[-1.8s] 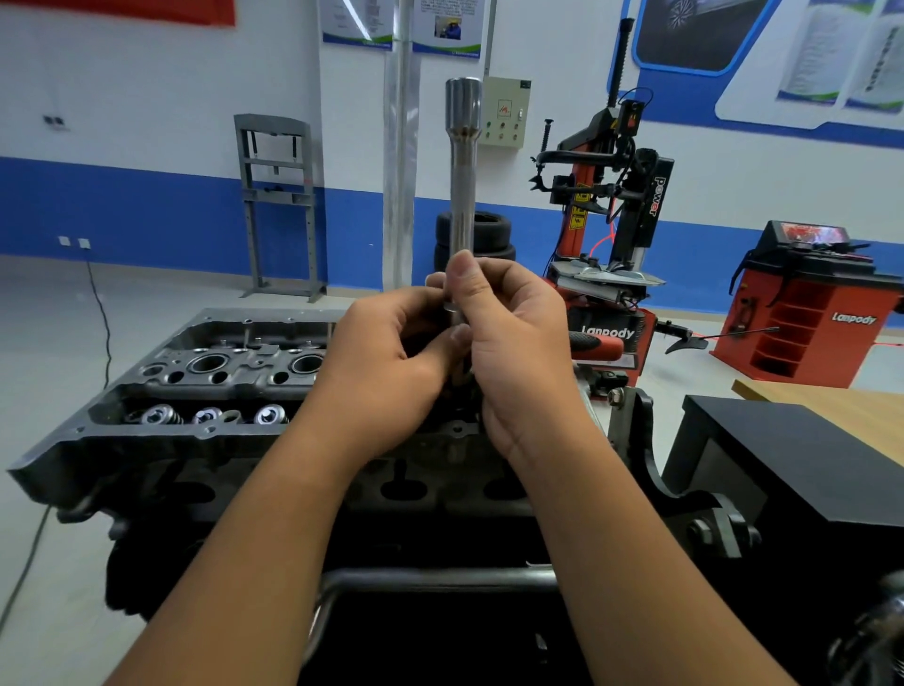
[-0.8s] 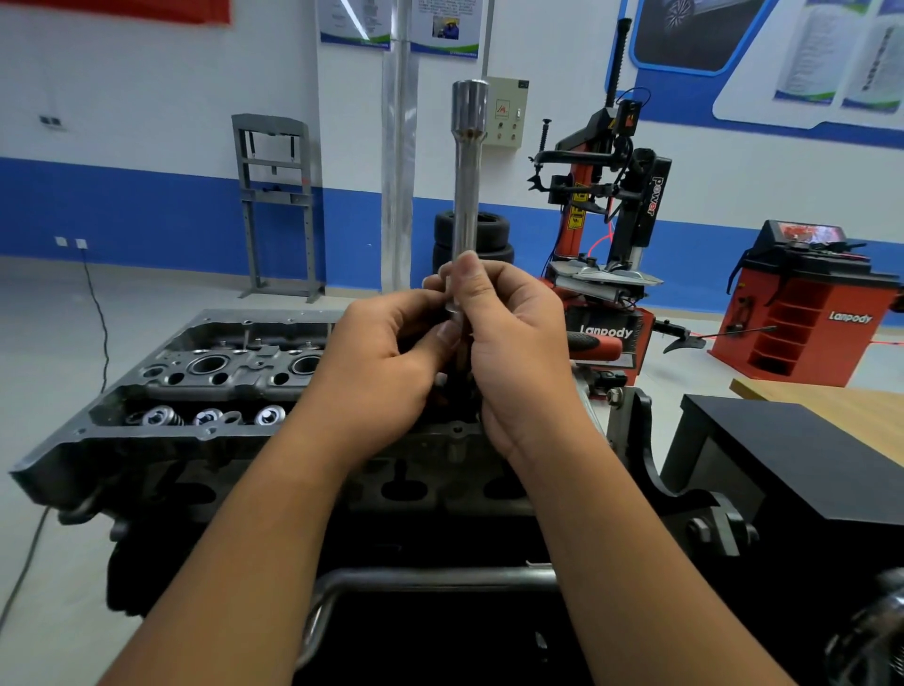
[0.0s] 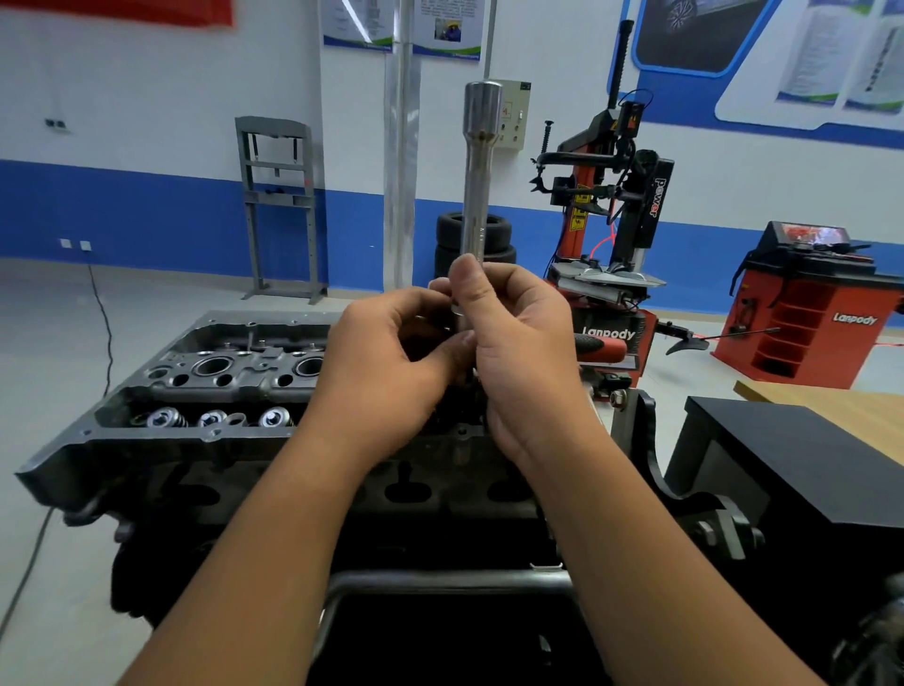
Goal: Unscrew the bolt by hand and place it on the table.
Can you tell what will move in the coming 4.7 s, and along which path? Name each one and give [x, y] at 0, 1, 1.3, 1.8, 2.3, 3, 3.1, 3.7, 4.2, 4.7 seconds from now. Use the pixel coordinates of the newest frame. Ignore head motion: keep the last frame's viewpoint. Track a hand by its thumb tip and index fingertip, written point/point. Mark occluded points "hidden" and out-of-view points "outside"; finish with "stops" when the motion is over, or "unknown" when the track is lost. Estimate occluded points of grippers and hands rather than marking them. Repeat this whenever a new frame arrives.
left hand: [473, 342]/[470, 307] [470, 347]/[479, 302] [476, 346]/[470, 302] [472, 352]/[487, 311] [475, 346]/[490, 316] [477, 346]/[472, 304] [471, 347]/[487, 306] [479, 346]/[459, 317] [474, 348]/[465, 315] [478, 348]/[482, 318]
right hand: [453, 264]/[448, 283] [465, 259]/[439, 287] [449, 266]/[443, 288] [456, 265]/[449, 284] [471, 257]/[442, 285] [450, 265]/[448, 282] [465, 259]/[442, 285] [459, 260]/[453, 280] [447, 267]/[457, 280] [457, 263]/[450, 284]

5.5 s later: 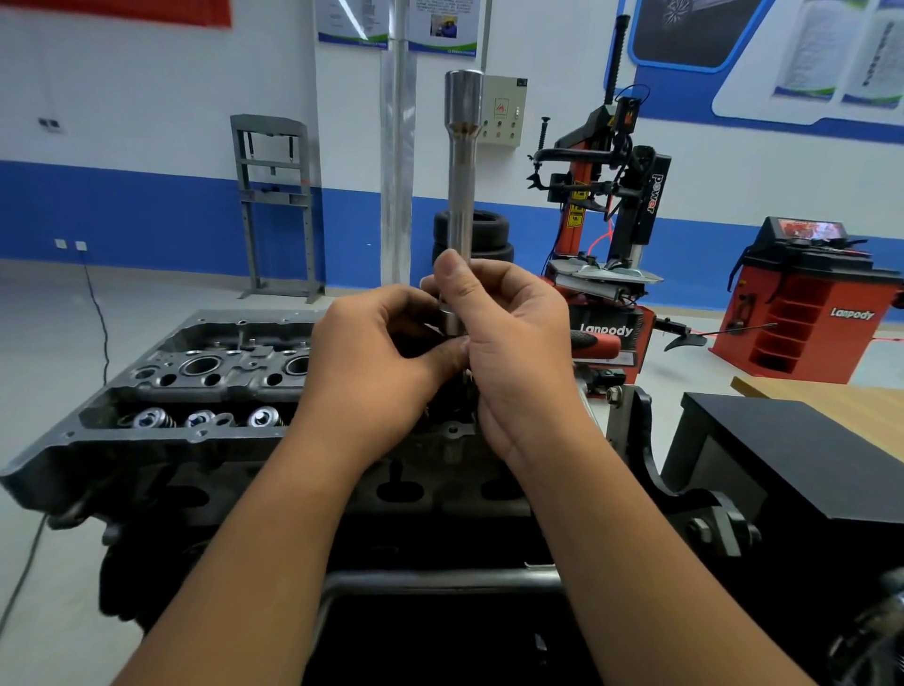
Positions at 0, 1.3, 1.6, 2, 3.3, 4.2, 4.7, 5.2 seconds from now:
left hand: [467, 344]/[455, 307] [469, 342]/[457, 303] [466, 346]/[467, 306] [469, 348]/[468, 307] [470, 345]/[458, 308] [467, 346]/[453, 307] [471, 344]/[468, 301] [465, 336]/[480, 303]
right hand: [440, 263]/[441, 278] [440, 261]/[438, 280] [451, 254]/[437, 279] [454, 251]/[434, 274] [441, 258]/[437, 274] [438, 264]/[440, 272] [443, 262]/[444, 275] [450, 253]/[440, 276]

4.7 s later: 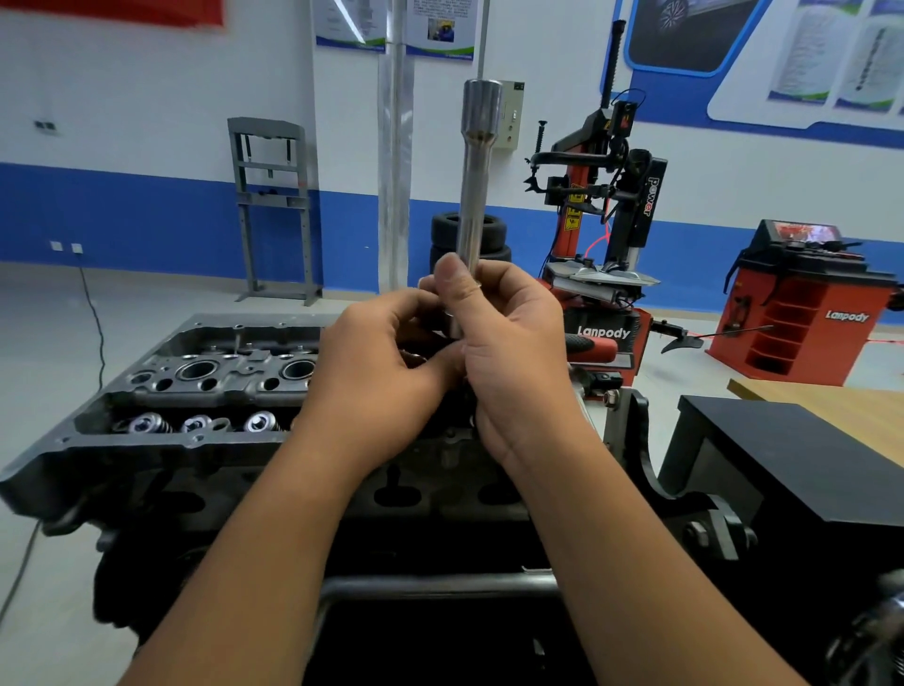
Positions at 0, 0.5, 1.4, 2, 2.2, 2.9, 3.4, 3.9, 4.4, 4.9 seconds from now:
steel socket extension bar with bit: [470, 236] [451, 235] [462, 237] [461, 236] [464, 239] [438, 246] [458, 243] [527, 137] [549, 215] [629, 231]
long dark cylinder head bolt: hidden hidden hidden hidden hidden [451, 409] [449, 400] [426, 400] [445, 365] [468, 324]
left hand: [468, 349]/[465, 306] [462, 341]/[477, 307] [466, 347]/[475, 303] [464, 354]/[471, 310] [465, 355]/[463, 311] [471, 363]/[473, 350] [452, 363]/[445, 348] [433, 408]/[455, 390] [474, 403]/[452, 376] [468, 262]/[468, 236]
right hand: [440, 267]/[441, 280] [448, 258]/[437, 280] [450, 254]/[432, 286] [447, 258]/[430, 285] [435, 265]/[437, 282] [456, 215]/[448, 253] [463, 187]/[433, 249] [585, 54]/[512, 156] [596, 132]/[530, 237] [702, 141]/[613, 225]

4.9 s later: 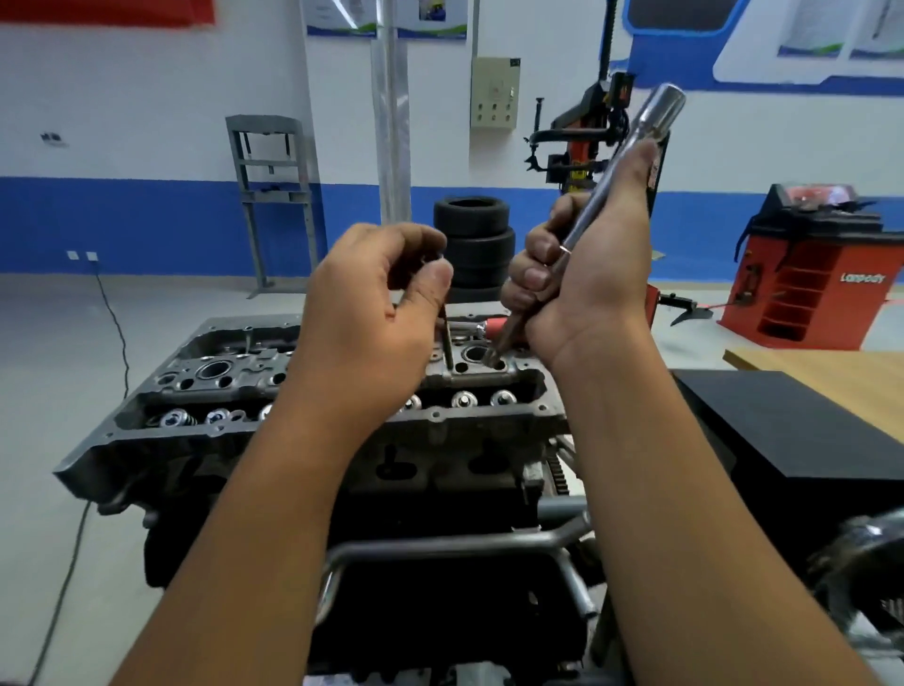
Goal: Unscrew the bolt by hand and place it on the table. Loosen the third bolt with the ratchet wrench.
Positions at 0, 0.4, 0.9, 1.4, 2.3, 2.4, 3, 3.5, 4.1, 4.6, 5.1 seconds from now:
steel socket extension bar with bit: [581, 226] outside hidden hidden [469, 473] [292, 382] [207, 300] [273, 265] [303, 269] [295, 267] [295, 285]
ratchet wrench with red handle: [483, 327] [483, 327] [483, 327] [483, 327] [483, 327] [483, 327] [475, 287] [474, 299] [444, 162] [434, 158] [342, 167]
long dark cylinder head bolt: [444, 317] outside hidden hidden hidden hidden hidden hidden hidden hidden hidden
left hand: [438, 263]/[439, 239] outside unknown
right hand: [640, 141]/[564, 222] outside unknown

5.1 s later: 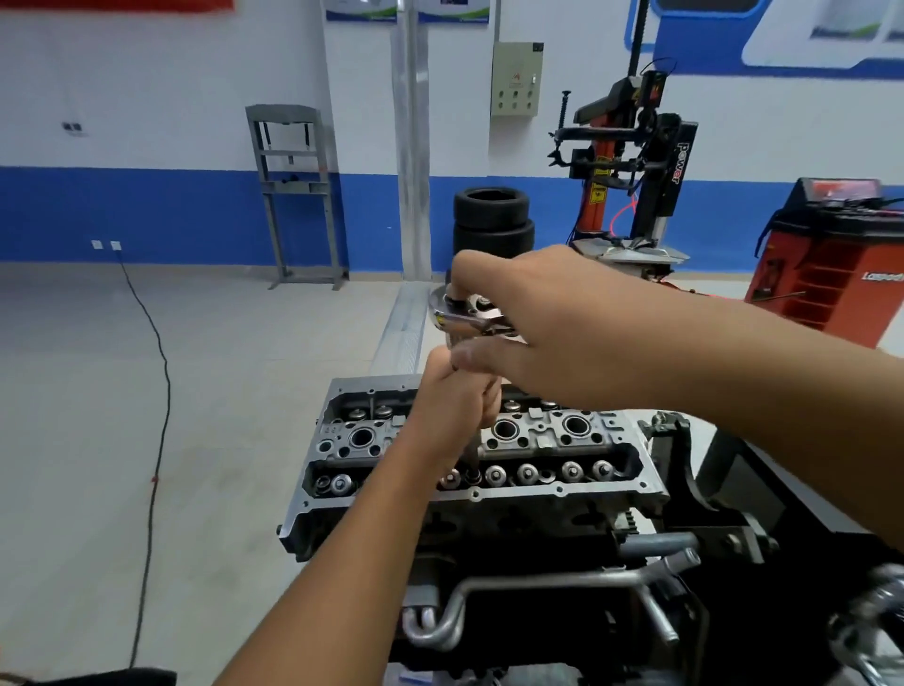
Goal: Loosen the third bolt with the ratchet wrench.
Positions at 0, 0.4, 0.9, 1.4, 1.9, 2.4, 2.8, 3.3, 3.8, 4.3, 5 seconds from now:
steel socket extension bar with bit: [466, 403] [471, 401] [477, 398] [470, 385] [473, 390] [467, 384] [446, 384] [470, 379] [453, 393] [481, 395] [475, 386]
ratchet wrench with red handle: [516, 325] [507, 307] [527, 309] [626, 301] [610, 289] [542, 263] [416, 269] [620, 315] [498, 267] [561, 276] [682, 268]
left hand: [485, 379]/[493, 381] [505, 340]/[510, 359] [502, 329]/[517, 352] [531, 319]/[524, 352] [530, 322]/[536, 339] [511, 323]/[482, 364] [483, 319]/[459, 367] [509, 318]/[500, 355] [482, 341]/[474, 372] [523, 357]/[501, 383] [514, 350]/[493, 377]
right hand: [447, 352]/[468, 316] [426, 315]/[499, 307] [449, 317]/[523, 298] [640, 304]/[689, 319] [638, 289]/[682, 308] [544, 239]/[571, 258] [379, 257]/[388, 260] [611, 326]/[635, 298] [481, 253]/[472, 285] [514, 225]/[528, 301] [557, 248]/[513, 173]

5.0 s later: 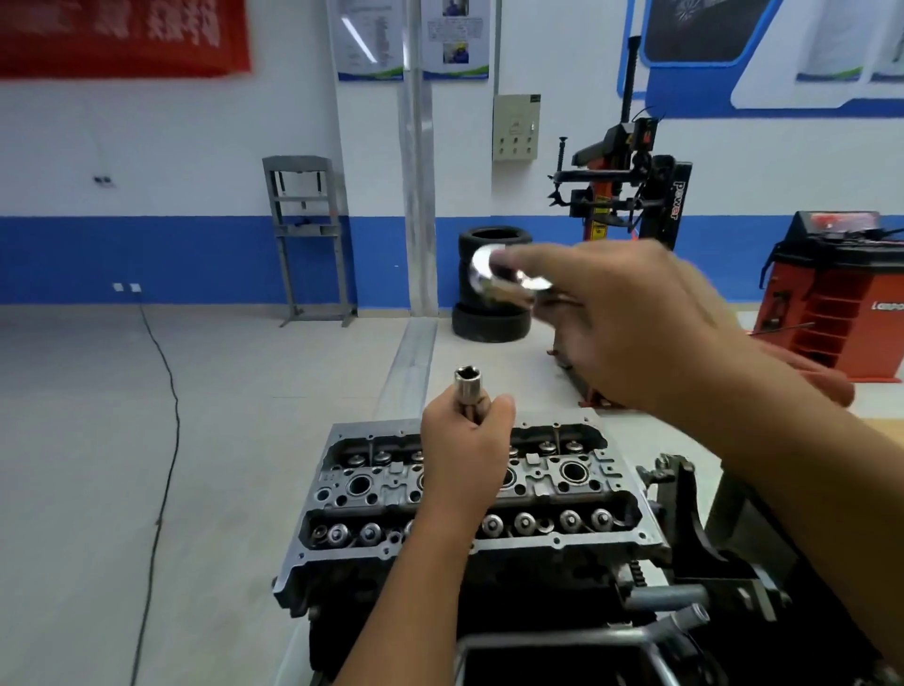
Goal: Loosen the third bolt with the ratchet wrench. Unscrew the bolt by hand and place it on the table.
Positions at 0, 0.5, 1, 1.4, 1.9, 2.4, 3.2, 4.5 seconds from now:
steel socket extension bar with bit: [468, 436] [447, 438] [461, 426] [448, 438] [472, 432] [472, 429] stops
ratchet wrench with red handle: [657, 325] [539, 438] [558, 455] stops
left hand: [506, 399]/[484, 428] [447, 441]/[467, 431] [473, 440]/[470, 428] [472, 469]/[465, 447] [486, 489]/[489, 453] [483, 477]/[496, 461] [478, 474]/[489, 448] [483, 467]/[486, 444]
right hand: [539, 306]/[494, 240] [479, 429]/[457, 406] [464, 418]/[451, 419] [453, 436]/[427, 439] [449, 448]/[449, 448] [458, 440]/[449, 447] [462, 438]/[456, 446] [458, 439]/[447, 438]

